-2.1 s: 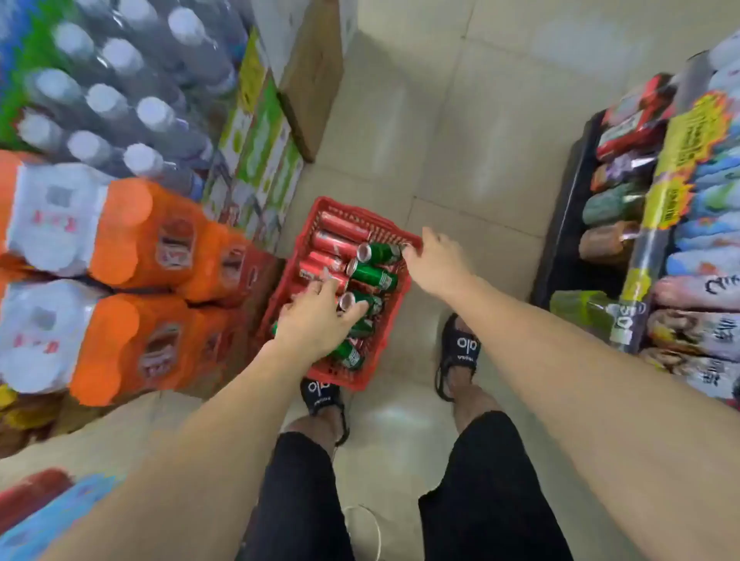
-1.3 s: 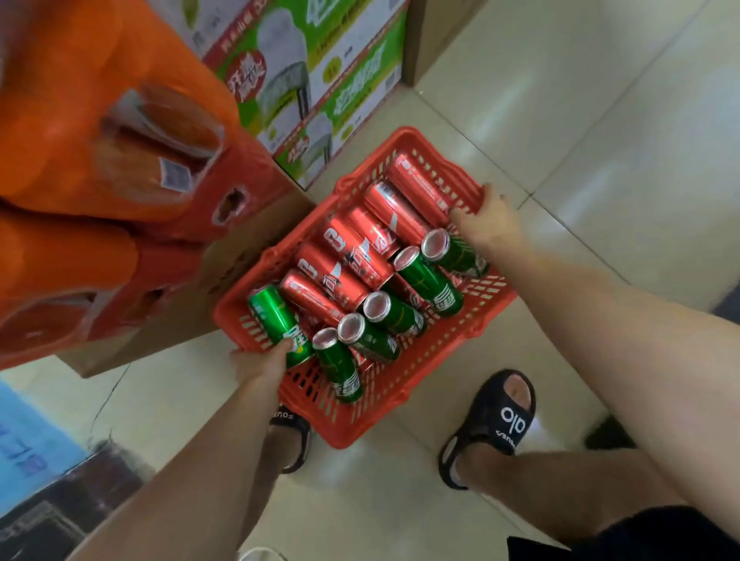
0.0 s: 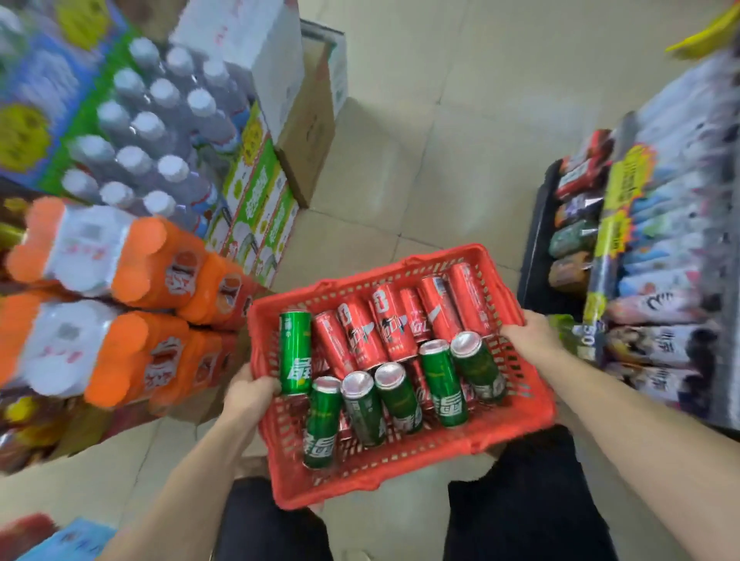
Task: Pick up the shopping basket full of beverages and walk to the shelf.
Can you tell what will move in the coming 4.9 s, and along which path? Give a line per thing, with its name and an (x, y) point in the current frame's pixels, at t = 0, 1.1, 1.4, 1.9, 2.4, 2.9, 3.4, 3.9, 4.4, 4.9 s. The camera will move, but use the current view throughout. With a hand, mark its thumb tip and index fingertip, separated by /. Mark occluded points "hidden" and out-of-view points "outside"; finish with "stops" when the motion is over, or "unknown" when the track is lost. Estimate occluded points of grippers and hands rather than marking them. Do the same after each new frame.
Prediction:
red plastic shopping basket: (399, 372) outside outside outside hidden hidden hidden hidden hidden outside
left hand: (280, 389)/(275, 371) outside outside outside outside unknown
right hand: (500, 331)/(498, 326) outside outside outside unknown

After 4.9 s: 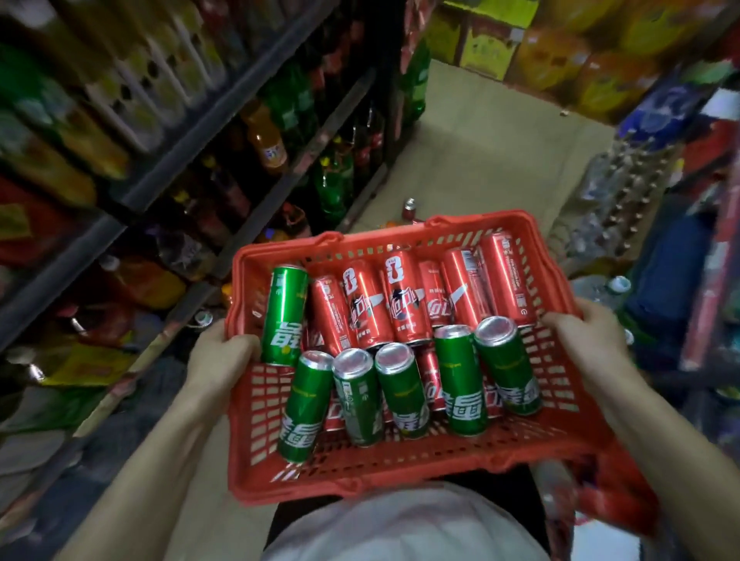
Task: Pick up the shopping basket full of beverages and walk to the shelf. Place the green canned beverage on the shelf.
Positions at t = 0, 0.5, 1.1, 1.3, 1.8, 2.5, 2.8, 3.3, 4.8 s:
red plastic shopping basket: (407, 354) (405, 255) (373, 272) (372, 275) (365, 277) stops
red cola can: hidden hidden (287, 351) (287, 351) (287, 351) (287, 351) (287, 351) (308, 346) (287, 352)
left hand: (256, 348)/(260, 332) (327, 311)/(324, 299) (336, 317)/(330, 313) (342, 316)/(332, 319) (333, 324)/(328, 322) (327, 321)/(323, 318) (327, 320)/(323, 319) (321, 315)/(315, 325) (288, 336)/(288, 340)
right hand: (540, 315)/(538, 307) (452, 190)/(451, 190) (396, 230)/(395, 229) (390, 232)/(389, 232) (382, 233)/(382, 234) (383, 234)/(383, 235) (382, 235)/(382, 236) (365, 250)/(357, 233) (297, 336)/(295, 335)

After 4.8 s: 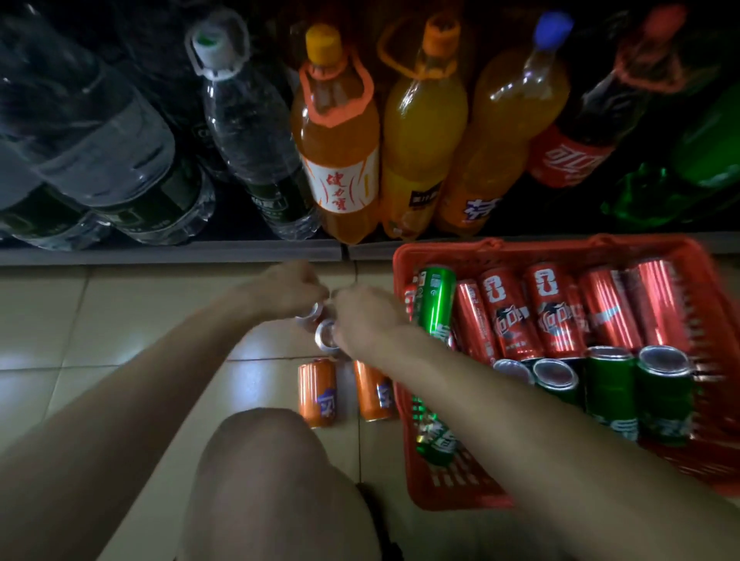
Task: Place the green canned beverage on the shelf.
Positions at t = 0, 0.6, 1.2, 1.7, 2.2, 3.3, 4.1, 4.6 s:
green Sprite can: (432, 430) (432, 430) (437, 421) (438, 424) (446, 421) (478, 415) (462, 356) (453, 357)
green Sprite can: (512, 372) (512, 372) (512, 372) (512, 372) (512, 372) (530, 416) hidden hidden
green Sprite can: (557, 382) (557, 382) (553, 417) (549, 422) (543, 409) (543, 409) (506, 366) (496, 366)
green Sprite can: (435, 304) (435, 304) (435, 304) (435, 304) (435, 304) (461, 342) hidden hidden
left hand: (327, 291)/(318, 298) (509, 326)/(476, 288) (488, 415)/(483, 361) (492, 426)/(485, 364) (488, 420)/(475, 365) (555, 429)/(522, 387) (530, 318)/(495, 311) (529, 305)/(482, 303)
right hand: (337, 311)/(338, 305) (513, 299)/(545, 270) (531, 388)/(549, 366) (552, 423)/(542, 356) (554, 424)/(556, 385) (564, 432)/(542, 396) (523, 369)/(490, 319) (507, 349)/(478, 323)

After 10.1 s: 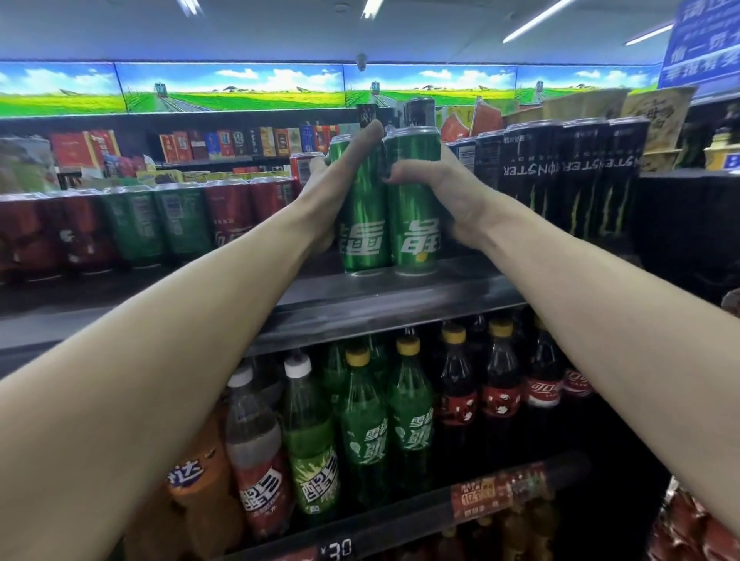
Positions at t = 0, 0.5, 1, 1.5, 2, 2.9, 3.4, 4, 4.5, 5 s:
green Sprite can: hidden (360, 203) (361, 201) (361, 200) (360, 200) (361, 199) (361, 199) (362, 199) (378, 200) (407, 196)
green Sprite can: hidden hidden (402, 196) (402, 196) (402, 196) (403, 192) (402, 196) (406, 195) (447, 187) (460, 185)
green Sprite can: (415, 200) (419, 199) (439, 194) (455, 188) (450, 186) (448, 176) (448, 176) (448, 176) (448, 176) hidden
right hand: (376, 182)/(389, 160) (383, 228)/(408, 187) (408, 211)/(470, 164) (443, 226)/(450, 188) (413, 226)/(425, 198) (417, 232)/(389, 215) (408, 221)/(396, 186) (395, 220)/(424, 178) (437, 220)/(468, 169) (457, 219)/(457, 209)

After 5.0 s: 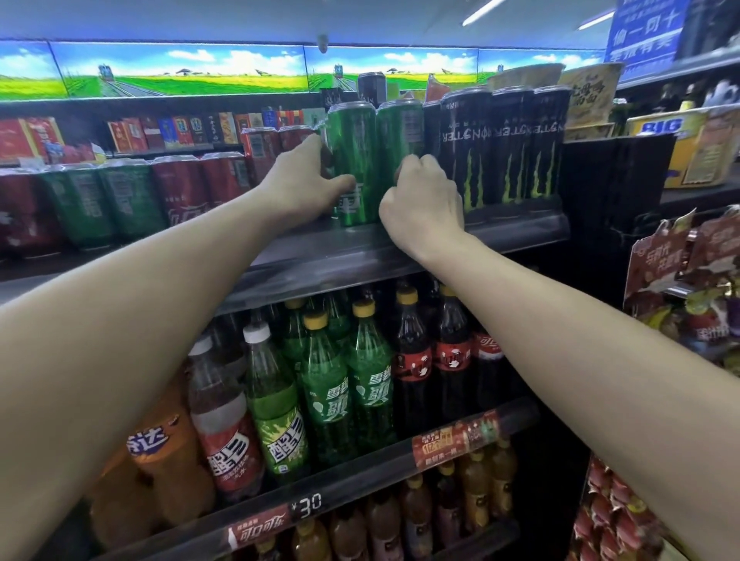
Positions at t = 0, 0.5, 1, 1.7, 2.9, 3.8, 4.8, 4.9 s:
green Sprite can: hidden hidden hidden outside outside outside (288, 255) (302, 176)
green Sprite can: hidden hidden hidden outside outside outside (404, 229) (421, 141)
left hand: (356, 179)/(330, 167) (360, 171)/(329, 160) (338, 226)/(319, 205) outside outside outside (360, 266)/(323, 192) (371, 205)/(329, 137)
right hand: (401, 184)/(402, 176) (396, 195)/(400, 187) (382, 234)/(383, 222) outside outside outside (367, 141)/(399, 160) (376, 67)/(410, 96)

